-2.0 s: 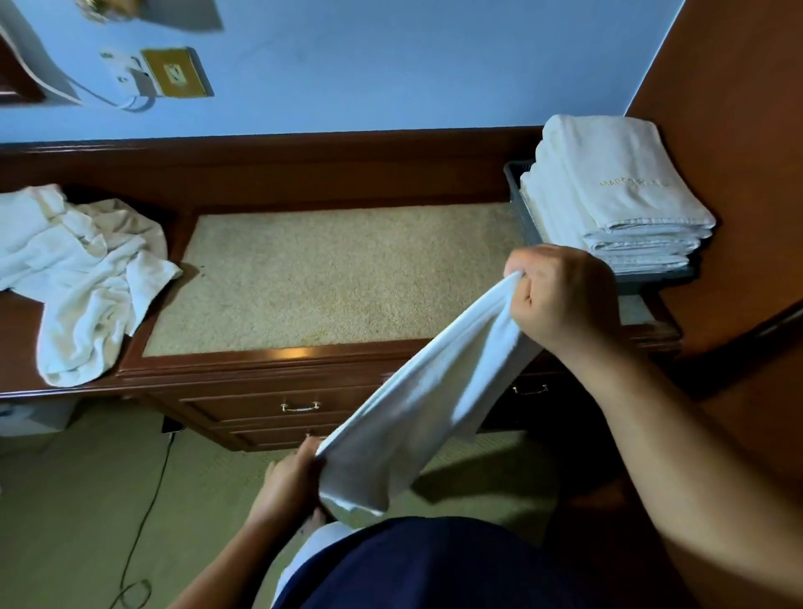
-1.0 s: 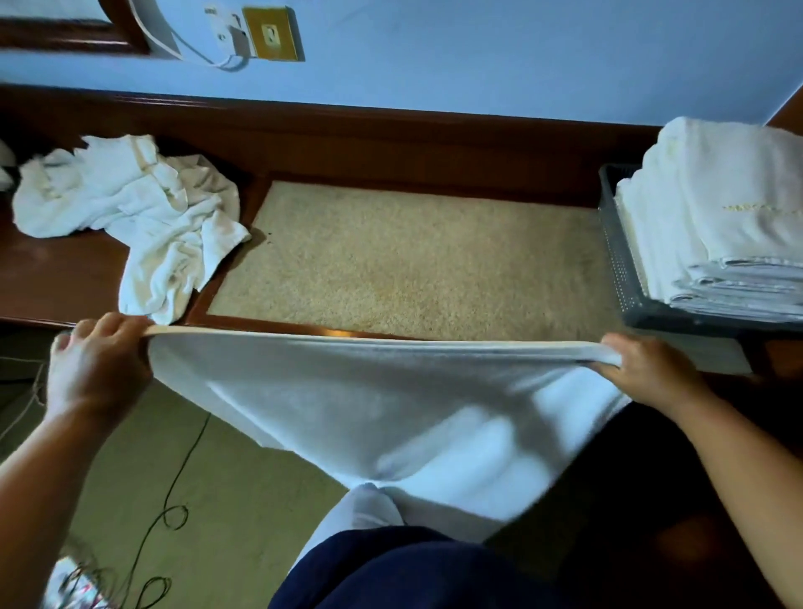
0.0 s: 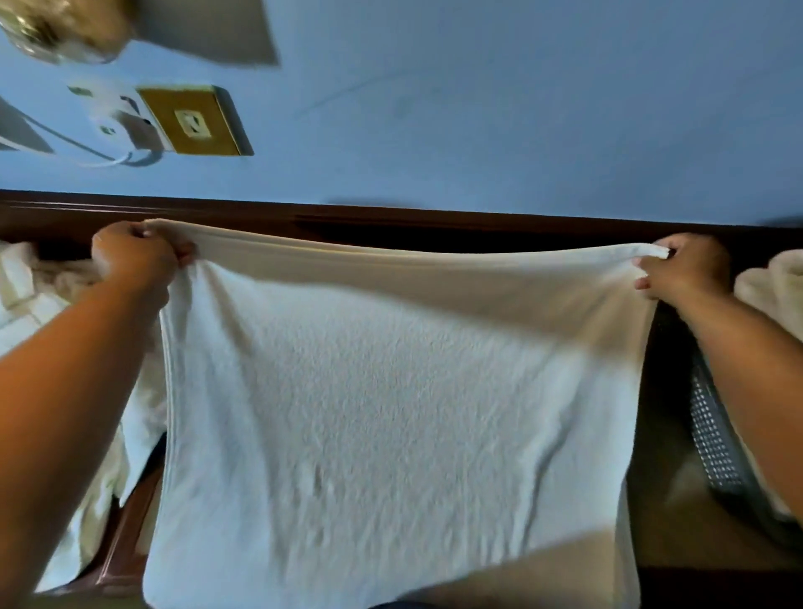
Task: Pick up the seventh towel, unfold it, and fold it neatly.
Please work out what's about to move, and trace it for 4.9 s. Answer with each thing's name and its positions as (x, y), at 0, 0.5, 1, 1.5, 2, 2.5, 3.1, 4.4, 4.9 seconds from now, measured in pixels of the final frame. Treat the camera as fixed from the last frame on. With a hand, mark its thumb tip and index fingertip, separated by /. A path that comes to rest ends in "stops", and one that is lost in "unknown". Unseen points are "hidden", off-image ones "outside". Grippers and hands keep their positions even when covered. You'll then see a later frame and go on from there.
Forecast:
white hotel towel with gold lettering: (395, 421) (393, 409) (384, 428) (408, 445) (425, 463) (427, 463) (421, 456) (282, 417) (289, 395)
left hand: (160, 242)/(179, 246) (254, 287)/(237, 281) (349, 479)/(347, 463) (392, 597)/(400, 562) outside/(434, 586) outside/(427, 595) (268, 608)/(236, 578) outside (158, 571)/(141, 543)
right hand: (636, 258)/(646, 254) (531, 301)/(550, 290) (595, 520)/(619, 518) outside outside outside (516, 605)/(504, 567) (178, 551)/(139, 549) (226, 463)/(182, 461)

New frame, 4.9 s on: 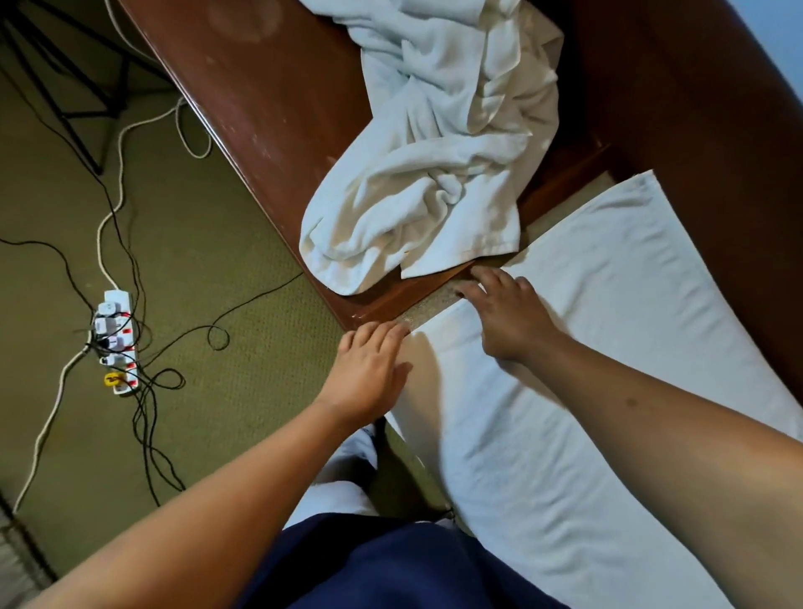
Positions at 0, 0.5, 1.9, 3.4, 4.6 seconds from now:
white hotel towel with gold lettering: (652, 370) (652, 502) (655, 567) (679, 573) (637, 542)
left hand: (407, 361)/(405, 324) (434, 425)/(439, 397) (424, 582)/(418, 565) (542, 588)/(571, 557) (470, 564)/(486, 547)
right hand: (495, 331)/(461, 290) (649, 299)/(640, 295) outside outside outside/(483, 565)

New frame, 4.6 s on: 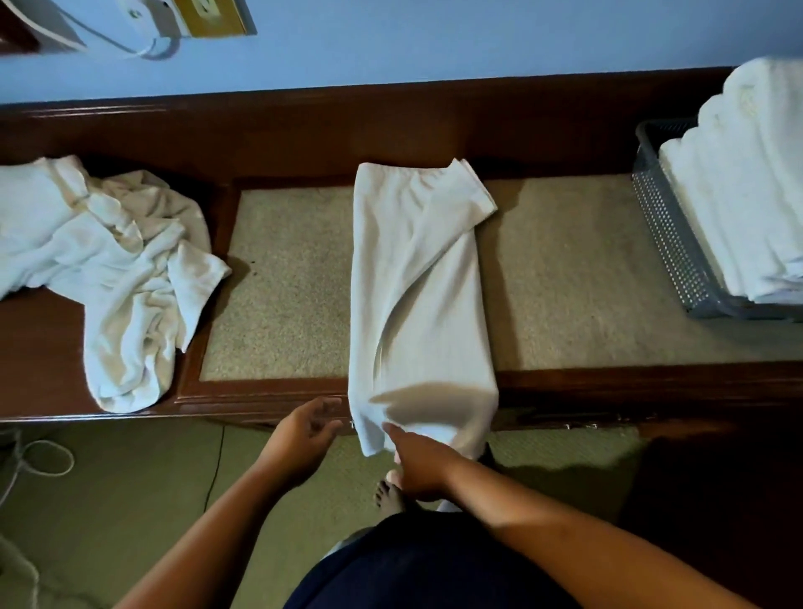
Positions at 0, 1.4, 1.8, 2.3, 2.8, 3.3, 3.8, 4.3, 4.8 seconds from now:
white hotel towel with gold lettering: (420, 308) (424, 268) (420, 261) (421, 265) (419, 292) (418, 302) (416, 320) (412, 302) (427, 251)
left hand: (339, 422)/(341, 404) (436, 315)/(409, 289) (405, 201)/(385, 188) (407, 238)/(383, 217) (396, 391)/(346, 363) (403, 408)/(373, 422) (385, 452)/(356, 438) (379, 415)/(390, 406) (404, 333)/(395, 318)
right hand: (391, 468)/(387, 422) (476, 311)/(463, 278) (441, 244)/(446, 217) (454, 234)/(465, 205) (480, 373)/(495, 349) (452, 408)/(486, 413) (471, 457)/(487, 441) (499, 405)/(486, 393) (527, 350)/(506, 313)

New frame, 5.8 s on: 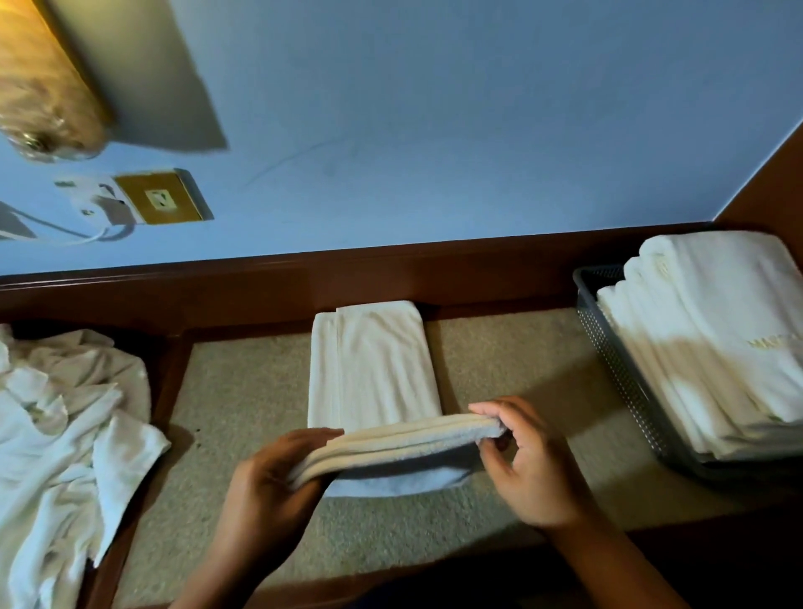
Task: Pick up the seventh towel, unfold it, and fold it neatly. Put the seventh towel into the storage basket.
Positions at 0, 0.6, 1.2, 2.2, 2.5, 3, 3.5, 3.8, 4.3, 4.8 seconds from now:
white hotel towel with gold lettering: (383, 408) (372, 373) (376, 379) (352, 397) (360, 446) (360, 448) (360, 454) (363, 479) (363, 485) (392, 493)
left hand: (335, 468)/(345, 442) (330, 381)/(333, 377) (333, 307)/(318, 319) (293, 490)/(291, 465) (303, 554)/(282, 544) (309, 532)/(305, 542) (307, 541)/(304, 552) (304, 577)/(309, 583) (320, 569)/(304, 579) (338, 556)/(353, 533)
right hand: (483, 443)/(471, 409) (446, 363)/(447, 354) (409, 303)/(413, 309) (441, 482)/(434, 446) (425, 527)/(442, 504) (425, 504)/(453, 495) (431, 510)/(452, 505) (443, 546)/(457, 545) (409, 555)/(427, 549) (453, 499)/(450, 491)

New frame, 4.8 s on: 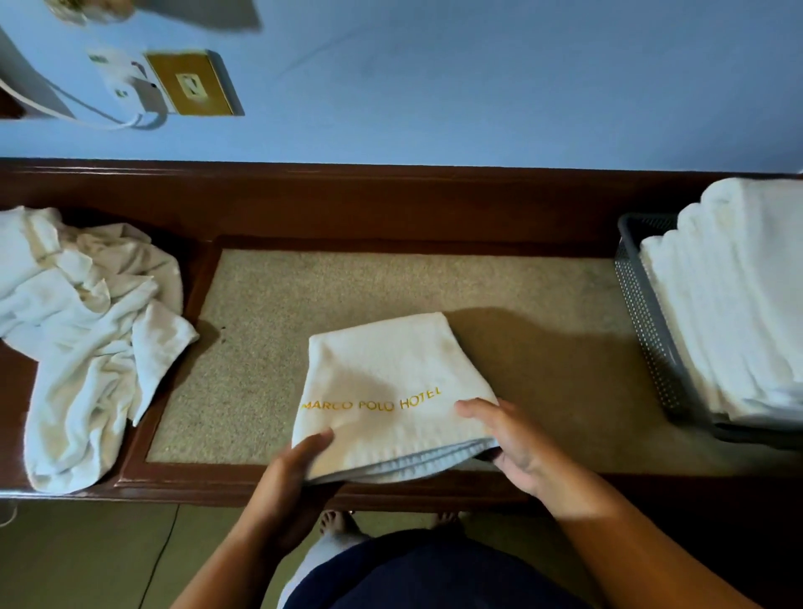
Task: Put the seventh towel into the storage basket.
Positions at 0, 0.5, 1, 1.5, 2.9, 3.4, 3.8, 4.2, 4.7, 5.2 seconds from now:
white hotel towel with gold lettering: (391, 396) (451, 393) (591, 379) outside outside outside outside outside outside outside
left hand: (335, 438)/(352, 424) (362, 391)/(360, 380) (469, 336)/(493, 321) outside outside outside outside outside outside outside
right hand: (449, 408)/(447, 404) (518, 381)/(517, 378) (653, 341)/(663, 344) outside outside outside outside outside outside outside

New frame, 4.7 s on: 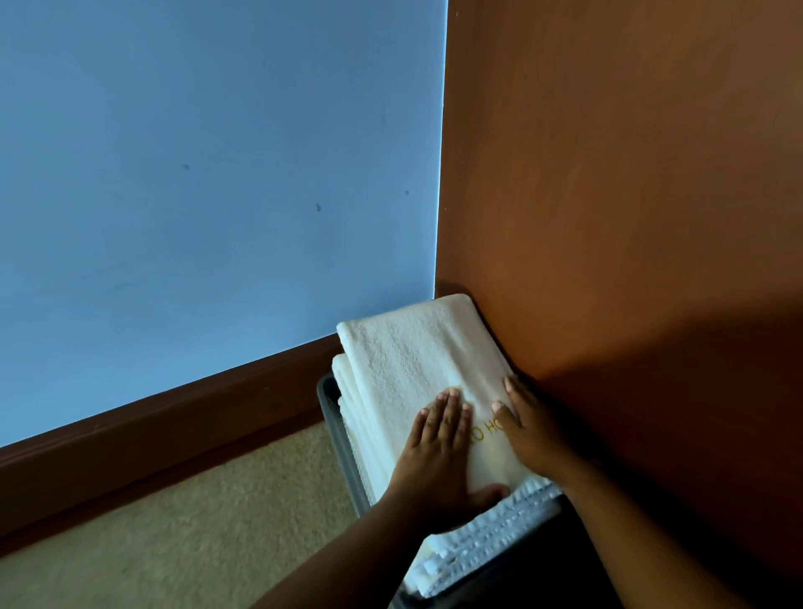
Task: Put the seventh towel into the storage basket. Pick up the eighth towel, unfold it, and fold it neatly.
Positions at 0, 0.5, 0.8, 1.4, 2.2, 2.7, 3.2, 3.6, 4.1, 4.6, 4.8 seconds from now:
white hotel towel with gold lettering: (433, 396) (439, 398) (442, 393) (441, 395) (440, 403) (399, 460) hidden hidden hidden hidden hidden
left hand: (508, 487)/(465, 398) (499, 516)/(454, 403) (502, 519)/(458, 402) (503, 512)/(458, 401) (486, 503)/(452, 419) outside unknown
right hand: (495, 402)/(505, 377) (507, 434)/(505, 396) (512, 431)/(513, 399) (513, 428)/(521, 396) (505, 426)/(519, 396) (210, 576)/(205, 535) unknown

